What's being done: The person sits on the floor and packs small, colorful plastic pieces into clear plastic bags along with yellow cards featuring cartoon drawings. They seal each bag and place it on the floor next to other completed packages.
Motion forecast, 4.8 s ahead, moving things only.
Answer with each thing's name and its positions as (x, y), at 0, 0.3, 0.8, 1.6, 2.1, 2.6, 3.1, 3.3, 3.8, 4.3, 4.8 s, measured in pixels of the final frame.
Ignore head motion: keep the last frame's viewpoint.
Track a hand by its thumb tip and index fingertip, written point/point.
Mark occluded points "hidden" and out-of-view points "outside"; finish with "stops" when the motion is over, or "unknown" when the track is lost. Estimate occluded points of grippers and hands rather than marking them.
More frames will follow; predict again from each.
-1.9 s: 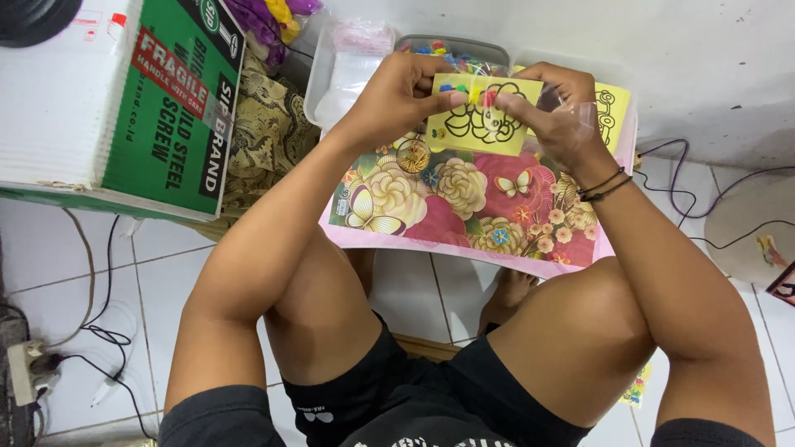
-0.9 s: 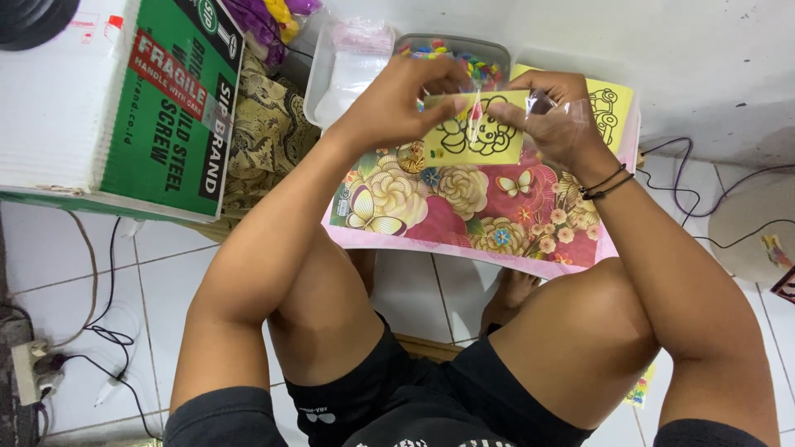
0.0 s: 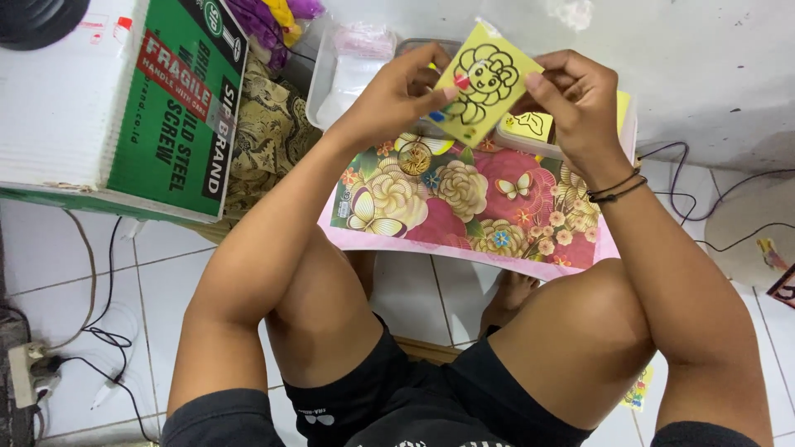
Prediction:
clear bag with yellow flower card and colorful pieces: (482, 83) (481, 116) (472, 118) (474, 112) (468, 115) (469, 141) (470, 150) (463, 156) (465, 147) (477, 148) (489, 132)
left hand: (451, 95)/(447, 79) (452, 80)/(450, 74) (446, 68)/(440, 66) (444, 80)/(446, 65) (430, 88)/(434, 85) (433, 103)/(433, 100) (458, 123)/(457, 113) (454, 128)/(451, 125) (447, 116)/(450, 111) (449, 140)/(451, 116) (438, 123)/(436, 103)
right hand: (531, 82)/(526, 70) (524, 98)/(526, 90) (517, 101)/(518, 98) (517, 94)/(519, 74) (509, 105)/(502, 95) (513, 111)/(509, 107) (509, 121)/(505, 119) (500, 131)/(501, 131) (491, 125)/(500, 125) (500, 119)/(506, 121) (517, 102)/(519, 106)

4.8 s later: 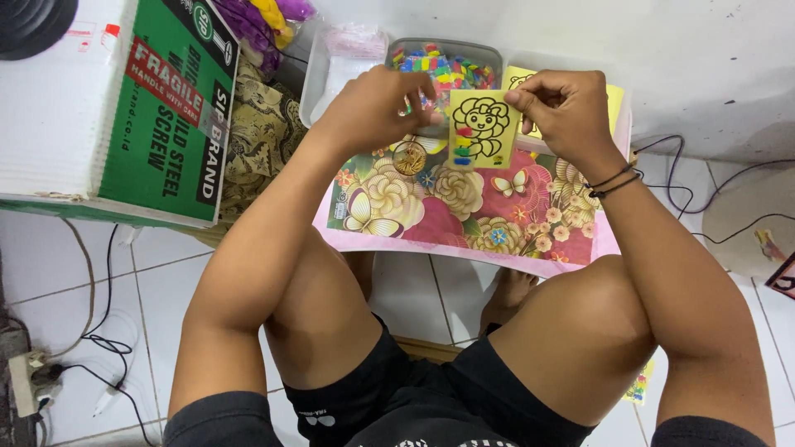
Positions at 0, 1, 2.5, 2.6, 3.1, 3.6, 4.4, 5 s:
clear bag with yellow flower card and colorful pieces: (482, 129) (464, 121) (667, 331) (657, 333) (654, 322) (653, 304) (644, 282) (639, 284)
left hand: (430, 121)/(427, 101) (439, 96)/(437, 93) (341, 130)/(336, 117) (330, 124)/(332, 109) (316, 117)/(326, 106) (333, 133)/(339, 123) (350, 159)/(346, 151) (356, 158)/(346, 147)
right hand: (509, 97)/(511, 102) (485, 119)/(493, 57) (643, 335)/(653, 323) (630, 337)/(642, 327) (616, 317)/(622, 306) (601, 282)/(614, 281) (582, 272)/(598, 263) (590, 276)/(603, 268)

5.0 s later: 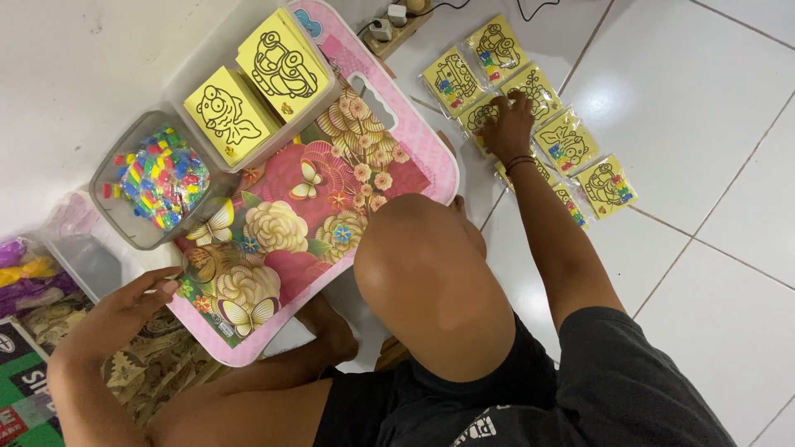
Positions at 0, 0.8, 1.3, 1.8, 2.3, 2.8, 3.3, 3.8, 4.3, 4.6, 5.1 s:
clear plastic bag: hidden hidden hidden hidden hidden (114, 193) (133, 213) (4, 230) (31, 250) (12, 261) (102, 242)
left hand: (170, 287)/(169, 278) (172, 286)/(176, 276) (179, 287)/(183, 270) (182, 289)/(191, 268) (157, 264)/(157, 246) (141, 246)/(129, 237) (131, 246)/(88, 203) (2, 297)/(91, 256) outside/(33, 209) (35, 254)/(47, 244) (117, 261)/(122, 260)
right hand: (492, 120)/(493, 102) (526, 124)/(517, 103) (519, 114)/(517, 92) (370, 124)/(372, 97) (247, 190)/(238, 170) (179, 207)/(168, 197) (138, 206)/(133, 189) (0, 187)/outside (99, 260)/(74, 279) (28, 285)/(18, 277) (108, 254)/(88, 225)

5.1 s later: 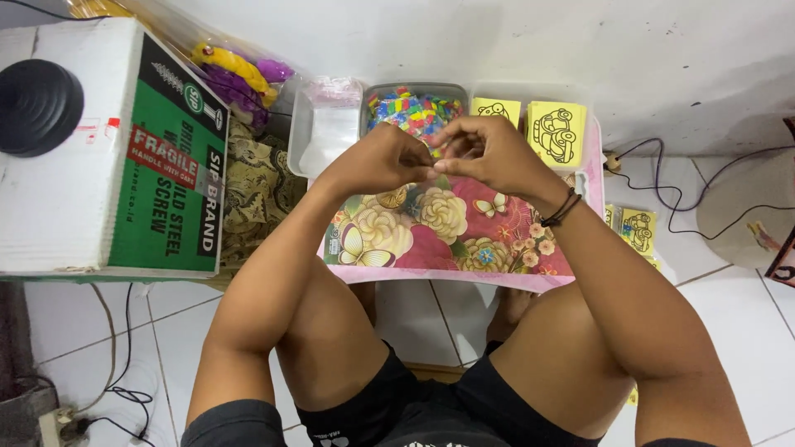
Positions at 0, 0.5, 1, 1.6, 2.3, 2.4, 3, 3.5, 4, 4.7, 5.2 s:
clear plastic bag: (435, 159) (445, 151) (430, 145) stops
yellow card with car drawing: (556, 133) (556, 133) (556, 133) (547, 133) (535, 90) (526, 97) (521, 98) (488, 98) (493, 88) (488, 99) (521, 114)
left hand: (430, 177)/(425, 177) (423, 161)/(425, 162) (408, 161)/(407, 149) (405, 162)/(403, 142) (402, 157)/(402, 138) (405, 156)/(402, 138) (405, 157)/(404, 142) (406, 154)/(404, 145) (413, 152)/(407, 155) stops
right hand: (436, 170)/(434, 143) (455, 144)/(462, 136) (520, 113)/(523, 109) (531, 151)/(557, 137) (576, 96)/(559, 76) (567, 100)/(550, 78) (545, 95)/(536, 74) (527, 109)/(537, 74) (526, 111)/(544, 61) (525, 112)/(527, 47) (530, 109)/(557, 51)

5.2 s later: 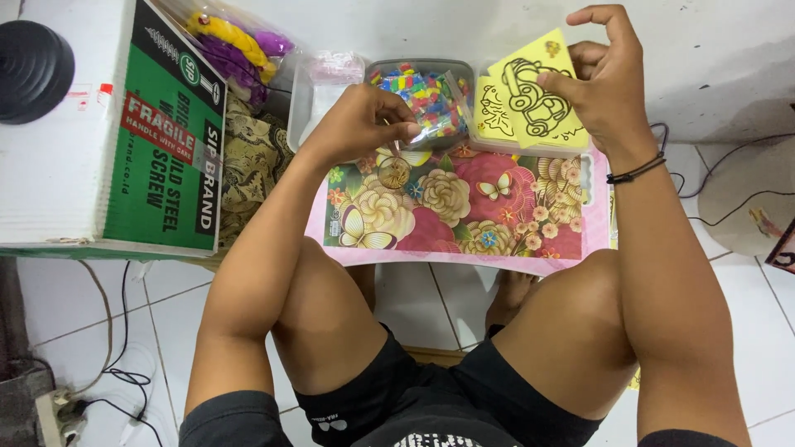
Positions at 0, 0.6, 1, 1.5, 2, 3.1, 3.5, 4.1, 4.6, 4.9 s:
clear plastic bag: (440, 118) (439, 131) (447, 134) (456, 130) (451, 97) (460, 123) (465, 112) (498, 98) (481, 97) (481, 97)
yellow card with car drawing: (537, 89) (505, 122) (495, 154) (479, 165) (468, 112) (427, 151) (416, 159) (424, 114) (403, 101) (405, 108)
left hand: (415, 134)/(413, 131) (419, 147)/(417, 142) (423, 152)/(421, 152) (439, 160)/(423, 168) (427, 124)/(420, 133) (434, 130)/(426, 138) (437, 128)/(427, 137) (406, 114)/(405, 92) (389, 100)/(389, 79) (387, 109)/(388, 85)
right hand: (544, 87)/(576, 23) (503, 106)/(500, 82) (490, 130)/(482, 121) (475, 113)/(463, 109) (498, 98)/(510, 78) (468, 137)/(462, 123) (458, 151)/(453, 139) (480, 113)/(481, 103) (447, 183)/(434, 165) (420, 194)/(394, 167)

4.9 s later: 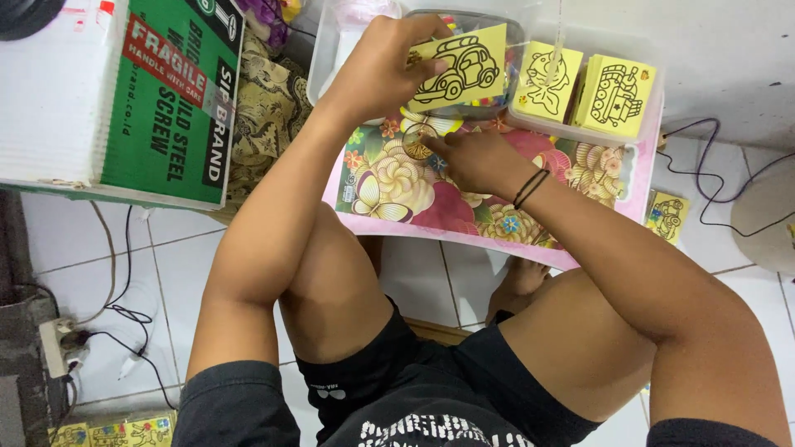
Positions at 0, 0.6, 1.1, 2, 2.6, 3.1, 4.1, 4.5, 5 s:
clear plastic bag: (554, 60) (554, 60) (554, 60) (560, 46) (574, 68) (606, 57) (595, 66) (595, 62) (582, 55)
yellow card with car drawing: (457, 68) (459, 75) (453, 62) (465, 74) (479, 96) (511, 51) (503, 47) (499, 43) (507, 43)
small thin wooden stick: hidden (427, 144) (451, 104) hidden hidden (538, 70) (521, 68) (520, 68) (506, 80)
left hand: (437, 66)/(442, 38) (440, 71)/(448, 44) (435, 60)/(443, 28) (450, 72)/(452, 32) (462, 98)/(480, 45) (469, 50)/(477, 17) (480, 83)/(486, 31) (476, 79)/(481, 22) (484, 82)/(485, 25)
right hand: (452, 168)/(427, 135) (444, 155)/(439, 151) (471, 110)/(466, 115) (588, 41)/(587, 37) (548, 94)/(549, 75) (561, 66)/(564, 55) (537, 80)/(541, 57) (540, 84)/(543, 63) (545, 89)/(533, 82)

